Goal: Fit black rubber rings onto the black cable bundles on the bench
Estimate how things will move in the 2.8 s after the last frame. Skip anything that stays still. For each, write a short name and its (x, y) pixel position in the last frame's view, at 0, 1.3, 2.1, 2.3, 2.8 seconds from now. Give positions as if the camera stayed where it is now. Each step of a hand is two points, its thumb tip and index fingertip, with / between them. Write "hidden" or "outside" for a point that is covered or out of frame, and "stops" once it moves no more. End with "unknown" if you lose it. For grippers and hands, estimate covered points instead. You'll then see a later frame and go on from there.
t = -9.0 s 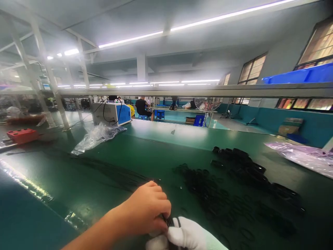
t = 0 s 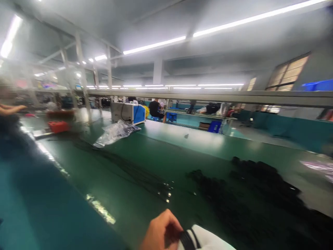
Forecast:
left hand: (179, 247)/(183, 237) (181, 225)/(196, 231) (185, 224)/(185, 215) (179, 222)/(185, 215) (177, 219)/(184, 219)

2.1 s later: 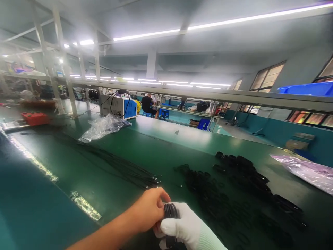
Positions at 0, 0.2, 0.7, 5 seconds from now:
black cable bundle: (171, 222) (171, 223) (168, 226) (195, 199)
left hand: (169, 213)/(170, 204) (163, 211)/(169, 204) (162, 208)/(168, 208) (166, 214)/(178, 198)
right hand: (160, 227)/(155, 224) (166, 218)/(157, 220) (162, 221)/(154, 223) (180, 207)/(178, 186)

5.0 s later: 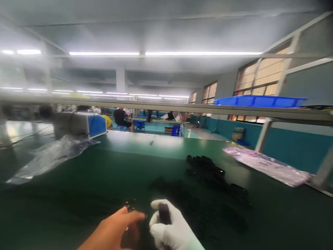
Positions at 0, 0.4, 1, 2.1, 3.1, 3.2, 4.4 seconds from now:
black cable bundle: (164, 217) (147, 238) (160, 232) (147, 241) (142, 234) stops
black rubber ring: hidden (152, 246) (163, 226) hidden hidden hidden hidden
left hand: outside/(147, 225) outside/(152, 228) (144, 228)/(147, 230) (141, 231)/(148, 217) (137, 231)/(137, 236) (141, 240)/(137, 243) (132, 223)/(143, 220)
right hand: (149, 236)/(147, 208) outside/(138, 214) outside/(146, 227) (150, 221)/(134, 231) outside/(134, 219) outside/(131, 227) outside/(133, 225)

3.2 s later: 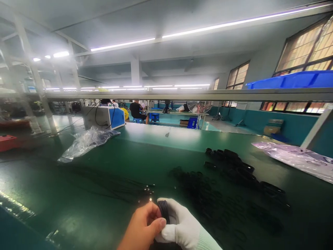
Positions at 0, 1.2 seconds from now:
left hand: (164, 221)/(160, 222) (155, 205)/(165, 204)
right hand: (161, 238)/(155, 208) (162, 231)/(156, 206)

